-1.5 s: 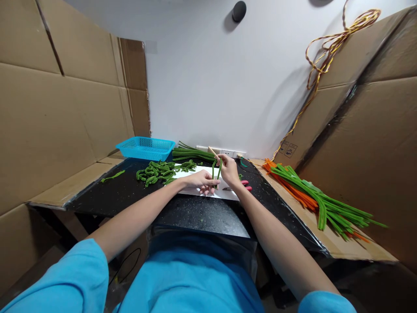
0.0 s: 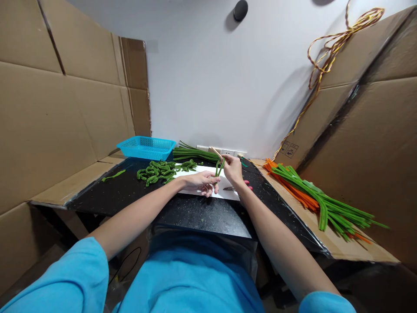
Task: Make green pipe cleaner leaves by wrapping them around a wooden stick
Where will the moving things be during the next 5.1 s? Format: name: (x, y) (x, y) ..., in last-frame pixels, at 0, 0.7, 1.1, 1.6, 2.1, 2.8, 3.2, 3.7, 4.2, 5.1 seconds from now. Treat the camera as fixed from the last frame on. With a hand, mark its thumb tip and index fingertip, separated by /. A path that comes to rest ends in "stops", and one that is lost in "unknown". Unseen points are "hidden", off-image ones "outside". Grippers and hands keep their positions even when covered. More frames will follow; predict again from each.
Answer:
left hand: (224, 179)/(216, 182) (223, 179)/(213, 183) (224, 183)/(212, 186) (222, 184)/(216, 187) (221, 187)/(214, 188) (221, 189)/(215, 191) (221, 186)/(218, 188) (221, 187)/(216, 188) (219, 187)/(218, 188) (221, 177)/(219, 180)

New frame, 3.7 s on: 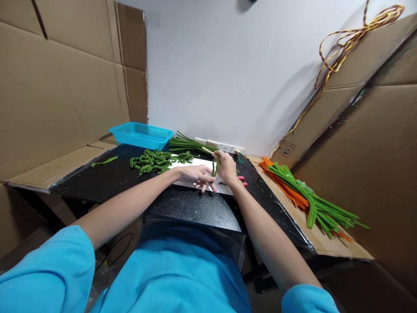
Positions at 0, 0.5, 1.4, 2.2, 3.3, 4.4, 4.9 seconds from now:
wooden stick: (214, 154) (216, 153) (222, 149) (222, 153) (221, 152) (229, 150) (230, 147)
green pipe cleaner: (215, 167) (215, 167) (216, 158) (217, 160) (217, 160) (218, 152) (216, 150)
left hand: (217, 181)/(212, 181) (216, 181)/(214, 181) (219, 171)/(215, 173) (222, 172)/(220, 176) (223, 168)/(215, 174) (215, 155)/(206, 162) (206, 151)/(206, 156)
right hand: (216, 155)/(212, 155) (218, 153)/(214, 151) (225, 152)/(221, 145) (225, 156)/(219, 151) (224, 154)/(216, 149) (231, 152)/(225, 145) (233, 149)/(229, 145)

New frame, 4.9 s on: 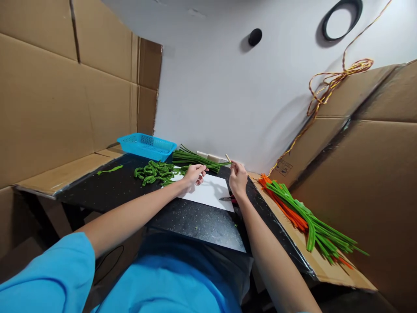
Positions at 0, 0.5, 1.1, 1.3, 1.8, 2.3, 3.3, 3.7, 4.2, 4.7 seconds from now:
wooden stick: (231, 163) (230, 167) (227, 173) (226, 173) (225, 173) (217, 167) (209, 173) stops
green pipe cleaner: (218, 165) (215, 164) (211, 165) (211, 165) (208, 165) (203, 164) (196, 167) (196, 166) (196, 165) (196, 161)
left hand: (208, 165)/(208, 171) (202, 162)/(203, 163) (197, 159)/(199, 160) (195, 157)/(198, 160) (197, 159)/(197, 162) (191, 157)/(191, 160) (192, 159)/(189, 163) (191, 158)/(189, 162) (188, 158)/(188, 160) (191, 152)/(192, 157)

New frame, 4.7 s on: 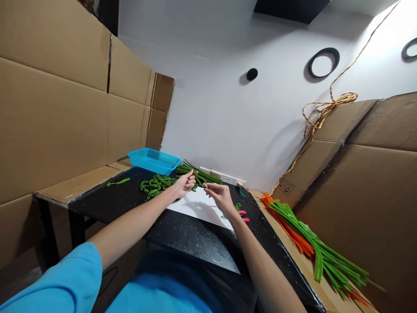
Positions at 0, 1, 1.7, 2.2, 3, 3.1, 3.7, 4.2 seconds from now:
wooden stick: (210, 189) (201, 199) (201, 199) (205, 193) (201, 191) (204, 191) (202, 195) (221, 182)
green pipe cleaner: (199, 178) (193, 186) (193, 186) (191, 186) (189, 184) (191, 183) (193, 187) (210, 182)
left hand: (194, 169)/(195, 174) (195, 174)/(197, 177) (193, 174)/(193, 175) (191, 173)/(190, 175) (186, 173)/(186, 172) (187, 173)/(187, 172) (190, 176)/(190, 175) (195, 174)/(202, 180)
right hand: (204, 190)/(203, 188) (196, 200)/(195, 202) (195, 201)/(194, 202) (196, 195)/(191, 196) (194, 196)/(187, 196) (195, 195)/(189, 195) (196, 198)/(193, 199) (219, 178)/(217, 179)

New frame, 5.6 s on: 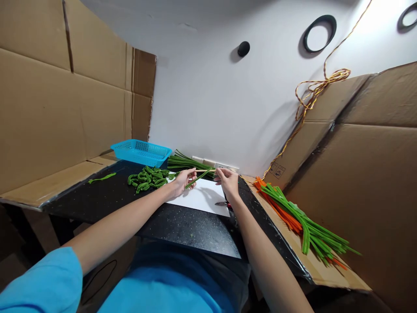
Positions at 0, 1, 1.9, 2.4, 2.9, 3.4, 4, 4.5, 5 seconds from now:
wooden stick: (217, 171) (204, 157) (207, 161) (208, 161) (224, 158) (222, 176) (224, 182) (220, 183) (218, 183)
green pipe cleaner: (202, 176) (204, 175) (205, 172) (206, 177) (189, 164) (232, 207) (229, 203) (227, 199) (225, 197)
left hand: (197, 169)/(195, 175) (199, 173)/(201, 179) (210, 182)/(201, 177) (212, 182)/(209, 186) (192, 168)/(195, 173) (222, 211)/(217, 213) (219, 204)/(210, 211) (219, 202)/(210, 211) (218, 199)/(209, 207)
right hand: (217, 168)/(216, 170) (216, 170)/(211, 164) (215, 172)/(213, 163) (216, 171)/(213, 163) (232, 164)/(231, 163) (237, 164)/(232, 171) (237, 163)/(231, 174) (231, 163)/(226, 174) (225, 165)/(224, 175)

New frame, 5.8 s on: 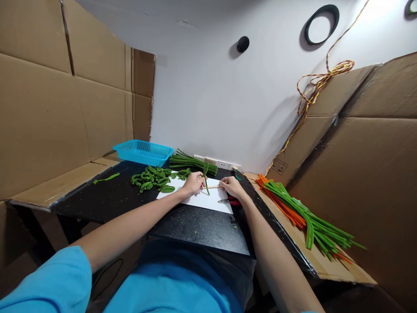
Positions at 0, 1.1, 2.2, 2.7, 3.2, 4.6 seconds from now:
green pipe cleaner: (205, 175) (185, 172) (191, 181) (188, 176) (197, 172) (208, 189)
red-handled scissors: (231, 202) (231, 202) (250, 180) (251, 183) (245, 180) (227, 184)
left hand: (204, 181)/(207, 180) (186, 162)/(189, 163) (196, 164)/(193, 162) (193, 162)/(194, 160) (206, 167)/(207, 171) (219, 180)/(218, 187)

